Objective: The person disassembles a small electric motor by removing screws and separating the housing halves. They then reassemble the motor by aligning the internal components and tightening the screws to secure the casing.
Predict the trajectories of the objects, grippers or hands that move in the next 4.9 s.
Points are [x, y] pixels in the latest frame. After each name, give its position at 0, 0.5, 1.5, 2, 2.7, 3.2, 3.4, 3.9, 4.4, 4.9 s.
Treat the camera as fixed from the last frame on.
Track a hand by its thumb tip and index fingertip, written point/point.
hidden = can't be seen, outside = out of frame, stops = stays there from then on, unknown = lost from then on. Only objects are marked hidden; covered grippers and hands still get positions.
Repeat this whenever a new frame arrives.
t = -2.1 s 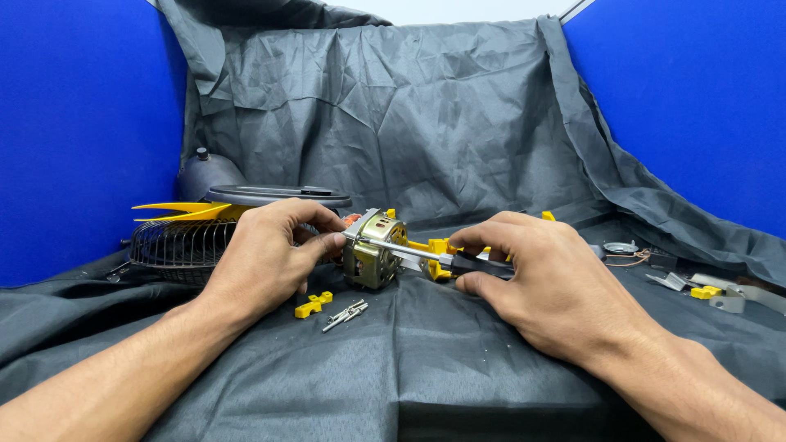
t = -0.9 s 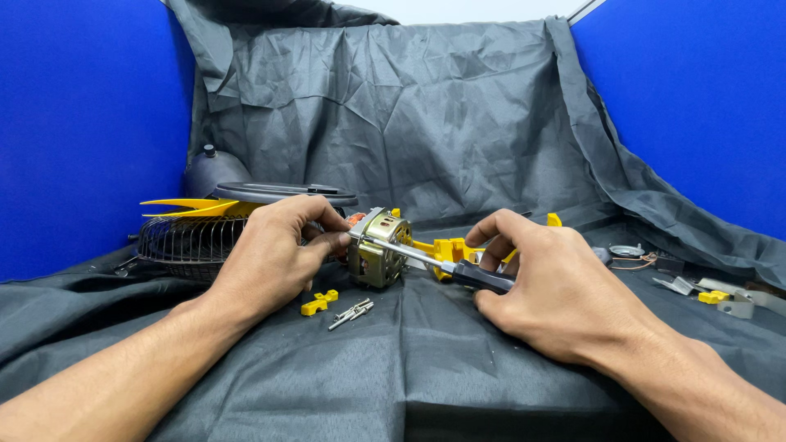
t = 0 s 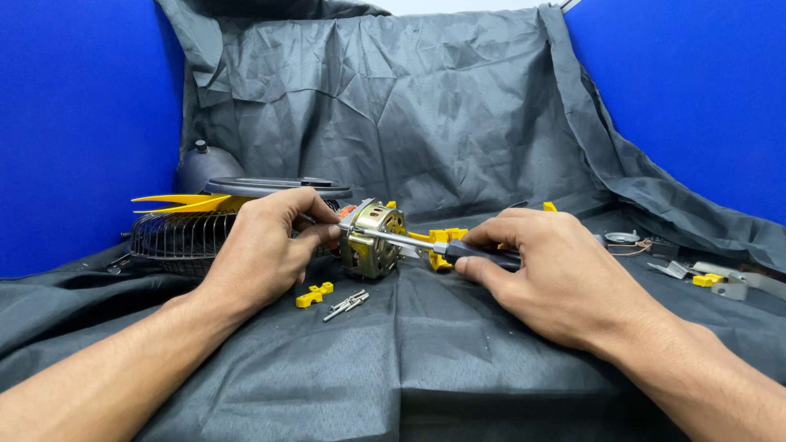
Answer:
right hand: [457, 265]/[461, 240] [455, 269]/[466, 234] [465, 284]/[471, 241] [460, 272]/[468, 256] [445, 277]/[458, 255] [452, 285]/[464, 251] [451, 274]/[461, 249] [448, 277]/[452, 231] [458, 279]/[469, 254] [454, 275]/[464, 248]

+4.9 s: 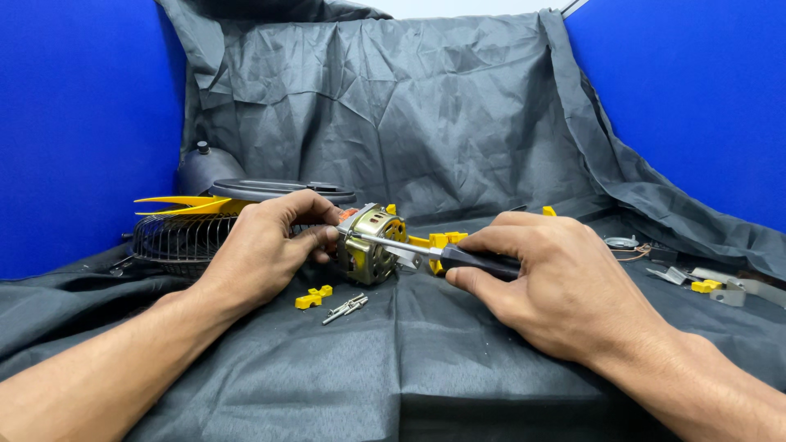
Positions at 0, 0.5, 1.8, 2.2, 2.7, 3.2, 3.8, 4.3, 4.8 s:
black-handled screwdriver: [437, 253] [435, 255] [437, 257] [441, 258] [454, 234] [452, 240] [463, 247] [502, 254] [543, 261]
right hand: [456, 278]/[466, 251] [459, 282]/[467, 249] [450, 281]/[461, 256] [445, 269]/[459, 267] [459, 255]/[477, 245] [456, 255]/[461, 237] [468, 272]/[493, 231] [400, 233]/[411, 212] [382, 252]/[405, 247]

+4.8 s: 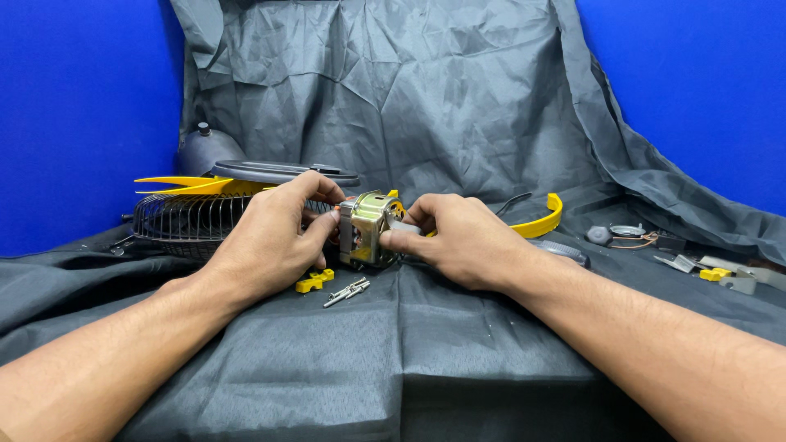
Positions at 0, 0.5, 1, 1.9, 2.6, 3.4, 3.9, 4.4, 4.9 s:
electric motor with copper windings: [366, 230] [373, 231] [370, 229] [386, 229] [375, 231] [376, 233] [377, 232] stops
left hand: [337, 216]/[340, 204] [337, 215]/[340, 210] [337, 205]/[337, 200] [315, 212]/[327, 191] [338, 270]/[344, 267] [354, 289]/[357, 282] [346, 284]/[349, 283] [343, 227]/[340, 237] [350, 196]/[355, 210]
right hand: [387, 238]/[410, 234] [392, 226]/[409, 235] [405, 210]/[406, 236] [426, 211]/[418, 238] [409, 207]/[411, 236] [417, 204]/[418, 234] [417, 206]/[413, 235] [412, 203]/[414, 234] [427, 211]/[416, 240]

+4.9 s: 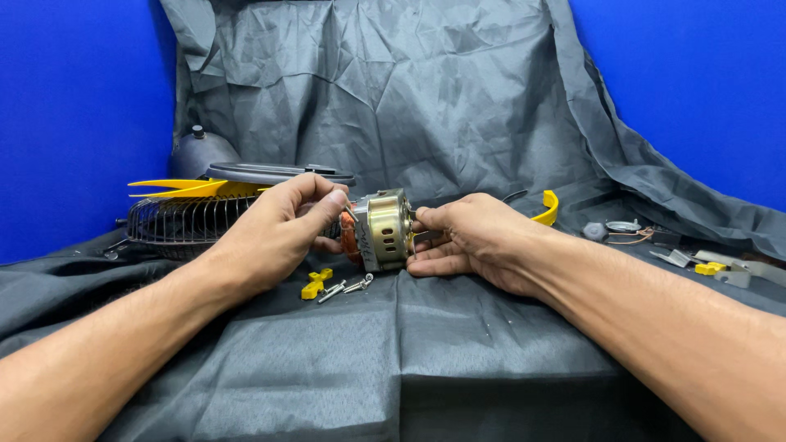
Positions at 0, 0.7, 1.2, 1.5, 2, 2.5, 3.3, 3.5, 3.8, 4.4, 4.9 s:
long silver bolt: [349, 209] [355, 197] [354, 205] [357, 209] [363, 199] [372, 186] [378, 197] [373, 199] [372, 201] [380, 202] [378, 204]
left hand: [343, 196]/[349, 210] [341, 182]/[354, 194] [349, 185]/[357, 202] [350, 191]/[358, 205] [357, 197]/[365, 207] [372, 231]/[359, 194] [352, 227]/[357, 193] [343, 229]/[351, 201] [347, 230]/[357, 200] [358, 206]/[348, 203] [370, 228]/[355, 198]
right hand: [422, 209]/[411, 238] [414, 222]/[406, 227] [410, 200]/[408, 185] [389, 192]/[387, 181] [360, 211]/[352, 190] [377, 192]/[369, 176] [389, 194]/[388, 196] [389, 201]/[388, 198] [387, 198]/[385, 194] [395, 204]/[394, 198] [397, 205]/[396, 196]

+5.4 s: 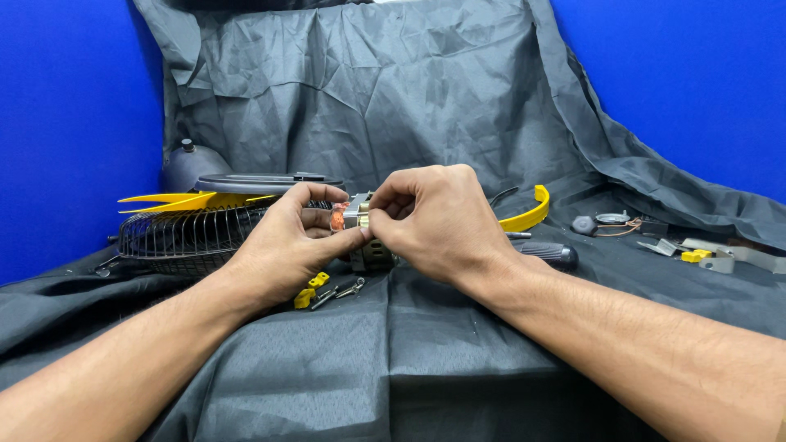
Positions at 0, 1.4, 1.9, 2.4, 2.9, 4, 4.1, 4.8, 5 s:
left hand: [364, 232]/[343, 200] [349, 226]/[346, 217] [351, 221]/[353, 216] [350, 218]/[352, 215] [347, 222]/[348, 218] [345, 219]/[346, 219] [344, 220]/[345, 220] [339, 218]/[351, 216] [318, 204]/[323, 196]
right hand: [373, 211]/[373, 202] [395, 213]/[377, 199] [389, 219]/[377, 197] [384, 218]/[375, 199] [369, 221]/[361, 201] [363, 222]/[382, 203] [364, 223]/[386, 209] [370, 223]/[377, 211] [373, 223]/[374, 210]

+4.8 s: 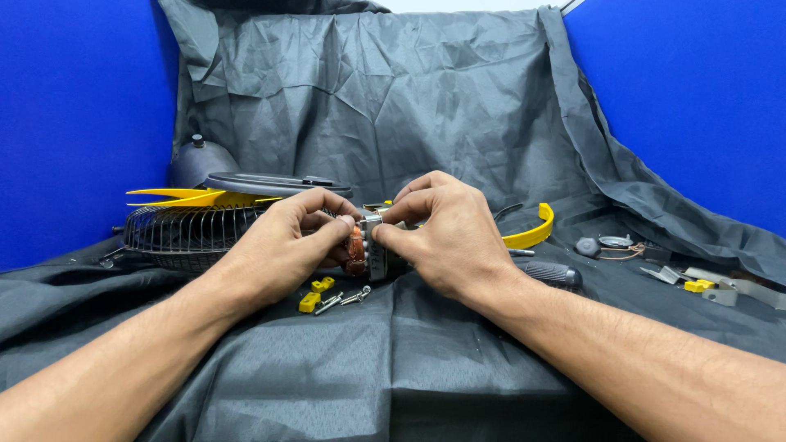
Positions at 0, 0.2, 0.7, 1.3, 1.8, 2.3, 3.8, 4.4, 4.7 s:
electric motor with copper windings: [371, 244] [365, 245] [368, 242] [364, 241] [355, 241] [375, 238] [417, 193] [405, 200] [401, 202]
black wire fan cage: [219, 235] [219, 235] [219, 235] [219, 235] [219, 235] [219, 235] [219, 235] [229, 225] [229, 203]
left hand: [348, 223]/[359, 221] [329, 208]/[333, 199] [340, 227]/[347, 212] [330, 262]/[326, 235] [352, 237]/[325, 255] [361, 226]/[351, 235] [357, 260]/[357, 235] [289, 263]/[299, 250] [280, 229]/[297, 223]
right hand: [380, 230]/[386, 218] [382, 230]/[384, 217] [383, 228]/[391, 222] [385, 224]/[390, 222] [354, 240]/[373, 222] [371, 217]/[391, 209] [432, 170]/[445, 173] [418, 176]/[431, 181] [414, 179]/[427, 183]

